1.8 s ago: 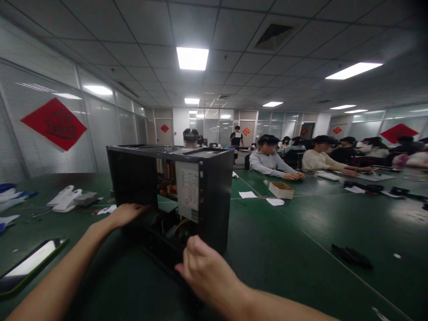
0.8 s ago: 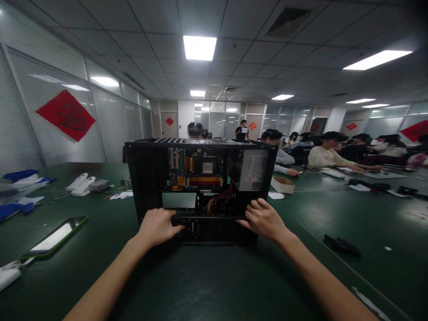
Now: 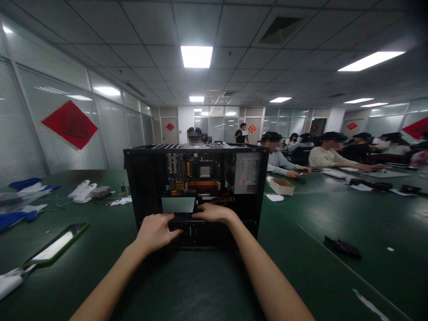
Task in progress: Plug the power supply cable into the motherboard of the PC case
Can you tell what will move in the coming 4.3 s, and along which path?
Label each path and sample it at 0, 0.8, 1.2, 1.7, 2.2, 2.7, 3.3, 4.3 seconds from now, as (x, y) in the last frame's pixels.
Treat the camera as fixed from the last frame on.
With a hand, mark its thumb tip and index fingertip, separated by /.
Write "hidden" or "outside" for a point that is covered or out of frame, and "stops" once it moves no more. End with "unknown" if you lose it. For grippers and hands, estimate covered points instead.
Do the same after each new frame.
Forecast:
multicolored power supply cable bundle: (215, 203) (218, 201) (221, 197) (230, 184) (215, 191) (200, 196) (209, 193) (198, 199)
left hand: (180, 228)/(173, 224) (181, 227)/(172, 224) (184, 227)/(182, 210) (215, 185)/(214, 193) (209, 188)/(209, 200) (206, 187)/(206, 195) (206, 191)/(206, 189) (196, 193)/(200, 186)
right hand: (193, 216)/(194, 217) (215, 179)/(213, 186) unknown

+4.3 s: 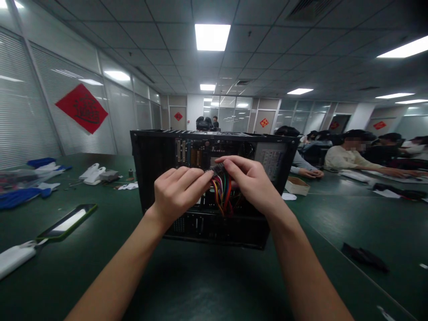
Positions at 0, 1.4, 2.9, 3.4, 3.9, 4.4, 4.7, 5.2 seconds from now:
left hand: (207, 183)/(212, 176) (208, 179)/(213, 169) (211, 167)/(204, 165) (226, 181)/(230, 180) (224, 190)/(224, 191) (228, 190)/(225, 190) (227, 189)/(226, 192) (223, 186)/(225, 185)
right hand: (224, 164)/(215, 162) (218, 175)/(212, 168) (210, 169)/(210, 163) (223, 162)/(225, 148) (220, 163)/(222, 150) (221, 165)/(221, 150) (223, 165)/(218, 158) (219, 167)/(220, 165)

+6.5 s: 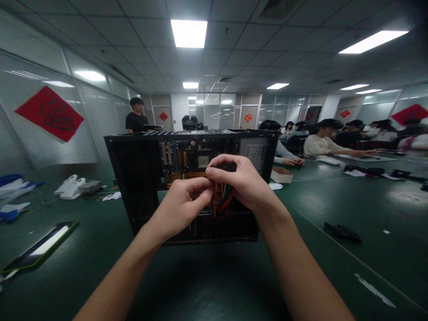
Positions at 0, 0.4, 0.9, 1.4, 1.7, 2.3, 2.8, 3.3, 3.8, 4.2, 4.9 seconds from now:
multicolored power supply cable bundle: (221, 194) (222, 195) (212, 194) (216, 192) (215, 187) (208, 187) (200, 198) (207, 194) (208, 194) (207, 199) (207, 201)
left hand: (215, 191)/(220, 197) (216, 192)/(220, 200) (203, 191)/(208, 187) (214, 192)/(217, 191) (213, 185)/(215, 194) (205, 178)/(203, 192) (200, 185)/(200, 183) (193, 183)/(197, 176) (201, 182)/(202, 180) (199, 189)/(203, 187) (198, 190)/(199, 189)
right hand: (206, 173)/(208, 169) (208, 174)/(206, 172) (198, 172)/(199, 173) (205, 161)/(206, 170) (220, 146)/(207, 164) (213, 170)/(206, 166) (210, 189)/(203, 183) (219, 185)/(214, 182) (218, 187)/(215, 186) (217, 192)/(214, 192) (219, 197)/(216, 195)

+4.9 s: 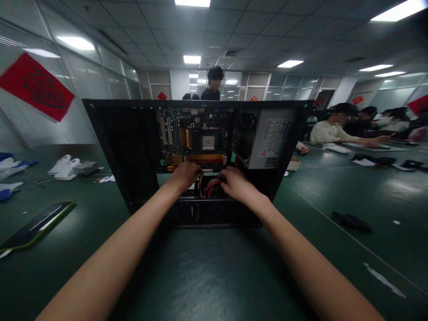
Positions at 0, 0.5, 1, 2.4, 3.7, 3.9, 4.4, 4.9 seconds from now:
left hand: (200, 174)/(201, 173) (200, 174)/(201, 174) (199, 174)/(201, 174) (202, 173)/(202, 172) (201, 172)/(202, 174) (201, 172)/(202, 173) (205, 196)/(205, 195) (202, 195)/(203, 203)
right hand: (222, 183)/(219, 180) (211, 173)/(205, 173) (213, 175)/(210, 174) (212, 174)/(208, 172) (219, 172)/(212, 174) (218, 172)/(213, 173) (228, 189)/(234, 191) (250, 196)/(259, 197)

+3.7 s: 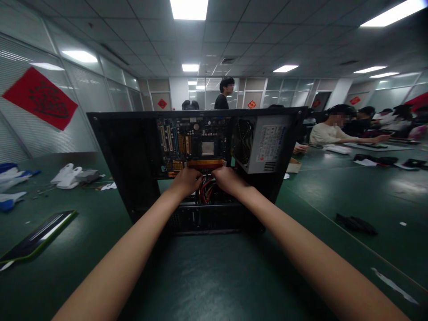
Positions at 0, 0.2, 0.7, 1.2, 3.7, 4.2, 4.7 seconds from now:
black open PC case: (198, 171) (198, 171) (198, 171) (198, 171) hidden hidden (196, 195)
left hand: (202, 178)/(202, 179) (201, 178)/(202, 178) (206, 202)/(206, 201) (203, 201)/(204, 209) unknown
right hand: (219, 177)/(213, 179) (219, 177)/(213, 179) (228, 194)/(234, 196) (250, 201)/(259, 202) unknown

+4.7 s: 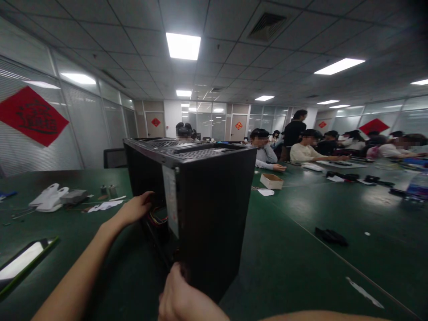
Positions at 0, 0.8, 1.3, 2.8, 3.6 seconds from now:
black open PC case: (191, 214) (203, 201) (209, 191) (213, 188) (213, 188)
multicolored power supply cable bundle: (159, 217) (159, 217) (159, 217) (215, 180) (222, 189)
left hand: (152, 202)/(155, 195) (182, 232)/(176, 220) (198, 223)/(186, 221) (207, 210)/(201, 188) (219, 191)/(222, 178)
right hand: (153, 310)/(167, 297) (242, 244)/(253, 236) (244, 225)/(257, 216) (220, 166)/(212, 174) (230, 184)/(225, 178)

